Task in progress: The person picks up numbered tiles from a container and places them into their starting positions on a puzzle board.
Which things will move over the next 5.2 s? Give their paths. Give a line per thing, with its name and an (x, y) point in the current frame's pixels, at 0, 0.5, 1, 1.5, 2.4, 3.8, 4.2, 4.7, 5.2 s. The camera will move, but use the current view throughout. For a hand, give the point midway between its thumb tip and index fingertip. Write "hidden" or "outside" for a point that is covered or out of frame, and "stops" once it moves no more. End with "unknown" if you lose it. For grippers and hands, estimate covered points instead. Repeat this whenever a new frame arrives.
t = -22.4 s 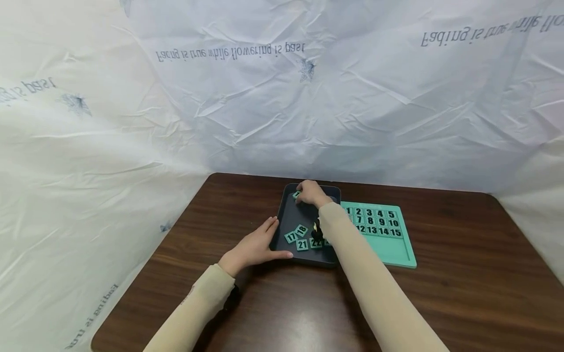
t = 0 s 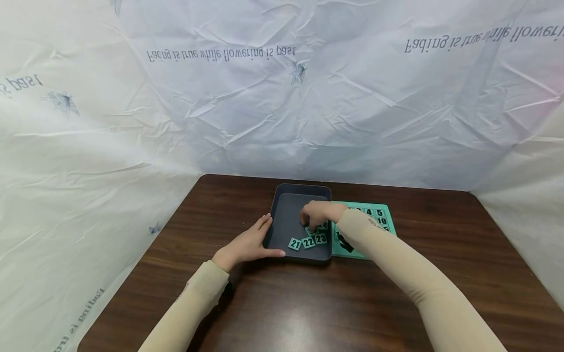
green number tile 19: (311, 230) (311, 230) (297, 223) (288, 223) (299, 211) (371, 219) (376, 229) (378, 237) (377, 237)
right hand: (308, 231) (310, 230) (297, 224) (289, 225) (300, 213) (373, 221) (378, 231) (380, 239) (377, 240)

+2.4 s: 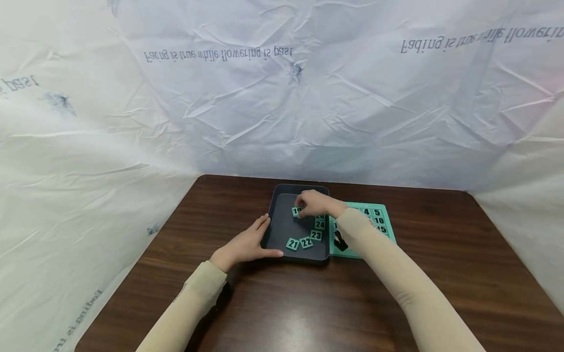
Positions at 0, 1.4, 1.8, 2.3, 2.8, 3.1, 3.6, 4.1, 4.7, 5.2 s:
green number tile 19: (297, 211) (368, 219) (373, 228) (375, 236) (374, 237) (374, 238) (373, 238) (373, 238) hidden hidden
right hand: (298, 213) (370, 221) (375, 230) (377, 238) (375, 239) (374, 240) (373, 237) (357, 212) (321, 196) (318, 206)

